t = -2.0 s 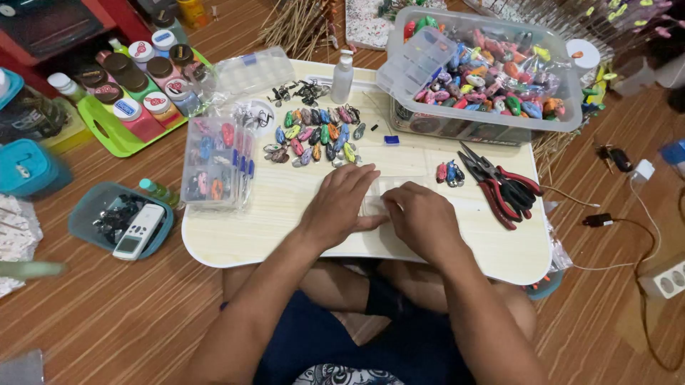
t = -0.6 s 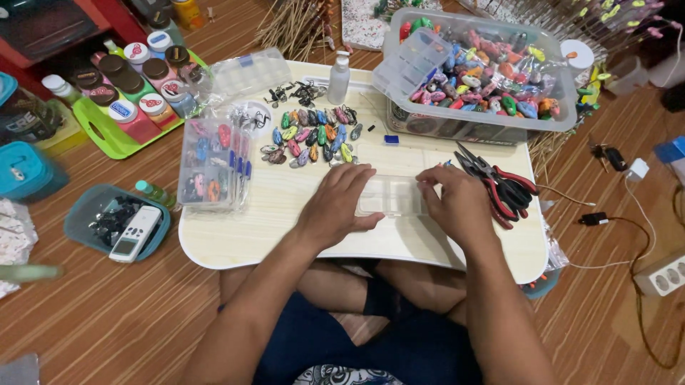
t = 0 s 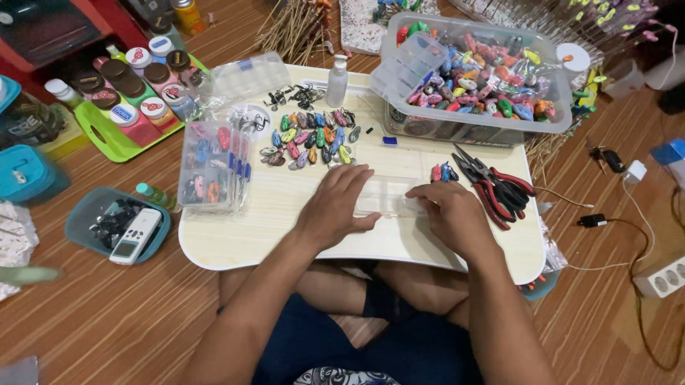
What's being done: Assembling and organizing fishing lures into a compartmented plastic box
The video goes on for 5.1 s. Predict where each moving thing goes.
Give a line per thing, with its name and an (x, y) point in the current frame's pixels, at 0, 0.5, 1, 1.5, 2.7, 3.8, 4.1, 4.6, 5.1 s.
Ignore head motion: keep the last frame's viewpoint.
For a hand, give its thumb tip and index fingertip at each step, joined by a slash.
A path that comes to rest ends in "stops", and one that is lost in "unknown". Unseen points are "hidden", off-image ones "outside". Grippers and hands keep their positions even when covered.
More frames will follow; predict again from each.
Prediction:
translucent white pump bottle: (337, 83) (337, 83) (337, 83) (335, 83) (345, 198) (407, 184) (366, 195) (367, 198) (313, 186)
left hand: (376, 217)/(370, 171) (377, 216)/(371, 172) (381, 214)/(367, 171) (365, 204)/(361, 173) (344, 218)/(330, 182) (394, 226)/(363, 166) (374, 209)/(361, 182) (375, 212)/(359, 185) (326, 194)/(309, 166)
right hand: (426, 206)/(410, 197) (417, 185)/(414, 174) (396, 100)/(394, 82) (354, 65)/(346, 48) (377, 173)/(372, 172) (439, 183)/(437, 170) (398, 196)/(399, 179) (401, 197)/(403, 179) (385, 177)/(383, 157)

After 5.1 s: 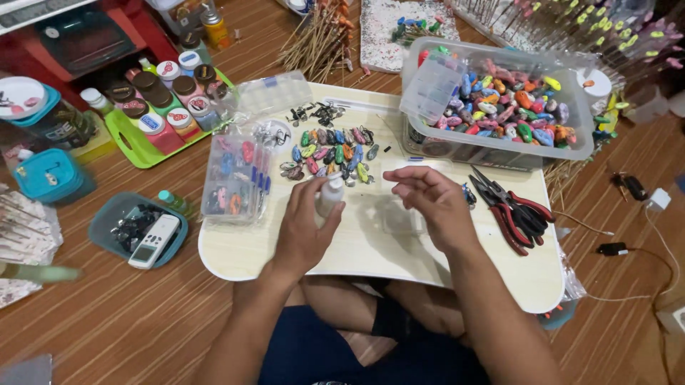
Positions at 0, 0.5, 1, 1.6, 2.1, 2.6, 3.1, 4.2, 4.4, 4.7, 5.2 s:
translucent white pump bottle: (329, 198) (336, 199) (375, 188) (388, 187) (355, 174) (309, 184) stops
neon yellow frog lure: (362, 173) (362, 173) (362, 173) (362, 173) (362, 173) (360, 172) (369, 172) (406, 181) (409, 186) stops
left hand: (341, 206)/(326, 178) (343, 208)/(333, 177) (379, 200)/(388, 167) (394, 197)/(403, 165) (353, 190)/(354, 155) (324, 192)/(295, 161) (333, 195)/(300, 180) (402, 188)/(403, 171) (402, 185)/(397, 161) stops
right hand: (401, 192)/(399, 171) (359, 200)/(358, 181) (402, 209)/(404, 180) (413, 217)/(412, 186) (417, 207)/(416, 183) (368, 172)/(385, 163) (366, 180)/(377, 166) (407, 184)/(411, 168) (399, 191)/(403, 171) (405, 192)/(418, 182) (405, 192)/(410, 180)

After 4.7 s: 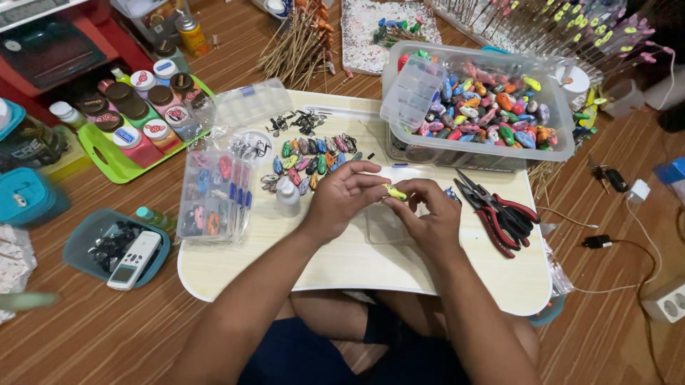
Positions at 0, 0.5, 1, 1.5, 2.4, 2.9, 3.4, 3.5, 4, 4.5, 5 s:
translucent white pump bottle: (288, 197) (288, 197) (288, 197) (288, 197) (288, 197) (288, 197) (288, 197) (288, 197) (288, 197) (299, 197) (335, 206)
neon yellow frog lure: (395, 192) (394, 195) (391, 192) (394, 189) (375, 208) (359, 212) (362, 202) (359, 201) (335, 214) stops
left hand: (385, 190)/(379, 167) (386, 191)/(379, 168) (386, 192)/(383, 170) (380, 188)/(388, 181) (363, 219)/(365, 203) (346, 219)/(344, 213) (357, 229)/(351, 210) (359, 231)/(353, 210) (318, 220)/(302, 235) (306, 209)/(281, 182) (339, 224)/(319, 187)
right hand: (388, 199)/(401, 188) (388, 199)/(392, 186) (385, 196)/(384, 181) (390, 197)/(405, 188) (380, 204)/(385, 203) (382, 218)/(377, 210) (381, 208)/(380, 201) (378, 208)/(379, 201) (371, 199)/(368, 186) (345, 199)/(340, 184) (342, 215)/(357, 201)

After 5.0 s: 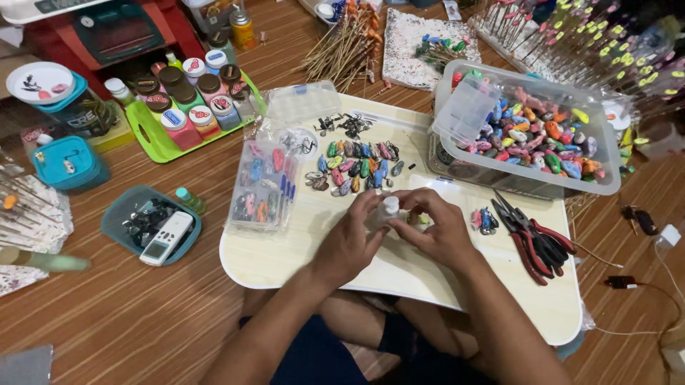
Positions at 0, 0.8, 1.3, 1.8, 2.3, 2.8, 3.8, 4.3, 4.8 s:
translucent white pump bottle: (383, 212) (433, 163) (427, 171) stops
gray-white patterned frog lure: hidden hidden hidden hidden hidden (335, 175) (403, 216) (411, 223) (418, 231)
left hand: (384, 229)/(372, 191) (401, 254)/(399, 236) (384, 228)/(382, 214) (346, 188)/(347, 169) (364, 216)/(360, 211) (331, 230)/(324, 232) (388, 237)/(394, 208) (410, 233)/(412, 216) (408, 235)/(410, 224)
right hand: (391, 221)/(409, 210) (443, 161)/(455, 168) (436, 167)/(444, 166) (427, 180)/(441, 181) (391, 201)/(396, 197) (311, 180)/(310, 167) (407, 226)/(416, 198) (414, 233)/(416, 218) (415, 235)/(419, 217)

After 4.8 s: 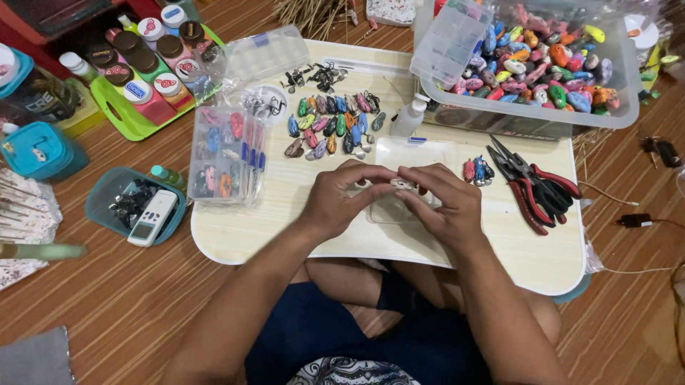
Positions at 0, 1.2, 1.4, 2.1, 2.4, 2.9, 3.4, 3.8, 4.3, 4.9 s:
gray-white patterned frog lure: (402, 184) (393, 195) stops
lavender frog lure: (319, 150) (319, 150) (319, 150) (316, 150) (368, 162) (434, 181) (426, 182) (434, 181) stops
left hand: (389, 190)/(391, 178) (309, 148)/(318, 129) (304, 149)/(313, 127) (318, 158)/(316, 147) (371, 173)/(358, 144) (423, 187)/(427, 148) (415, 187)/(419, 153) (414, 177)/(423, 169) (415, 175)/(424, 177) (423, 185)/(430, 168)
right hand: (397, 189)/(399, 169) (397, 189)/(402, 185) (390, 193)/(395, 187) (434, 171)/(433, 167) (429, 186)/(438, 164) (428, 188)/(436, 172) (422, 189)/(429, 178) (427, 185)/(443, 178) (427, 184)/(420, 183) (439, 187)/(446, 176)

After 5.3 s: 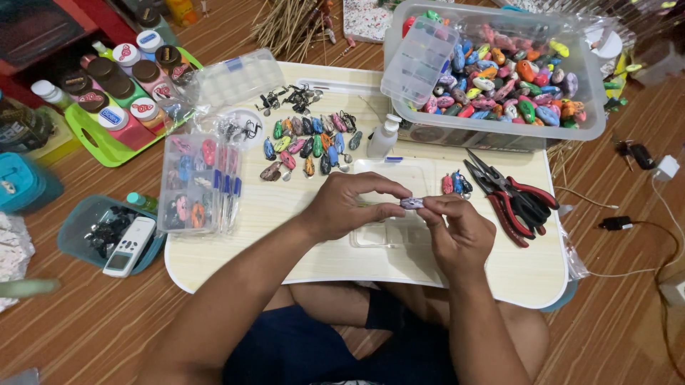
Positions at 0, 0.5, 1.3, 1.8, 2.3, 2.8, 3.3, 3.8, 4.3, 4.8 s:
lavender frog lure: (412, 203) (412, 201) (407, 202) (401, 220) (406, 227) stops
black frog lure: (324, 165) (324, 165) (324, 165) (324, 165) (324, 165) (324, 165) (338, 156) (416, 208) (414, 213) (412, 221)
left hand: (400, 215)/(405, 195) (401, 213)/(402, 197) (355, 163)/(356, 149) (290, 169)/(303, 154) (325, 184)/(304, 164) (332, 174)/(315, 165) (339, 169)/(331, 151) (408, 212)/(412, 195) (410, 220)/(414, 196) (405, 217)/(412, 210)
right hand: (422, 208)/(428, 203) (416, 205)/(420, 194) (410, 213)/(413, 200) (414, 215)/(406, 212) (410, 217)/(413, 210) (414, 209)/(417, 201) (431, 199)/(438, 186) (416, 217)/(423, 209) (411, 220)/(418, 206) (413, 227)/(414, 219)

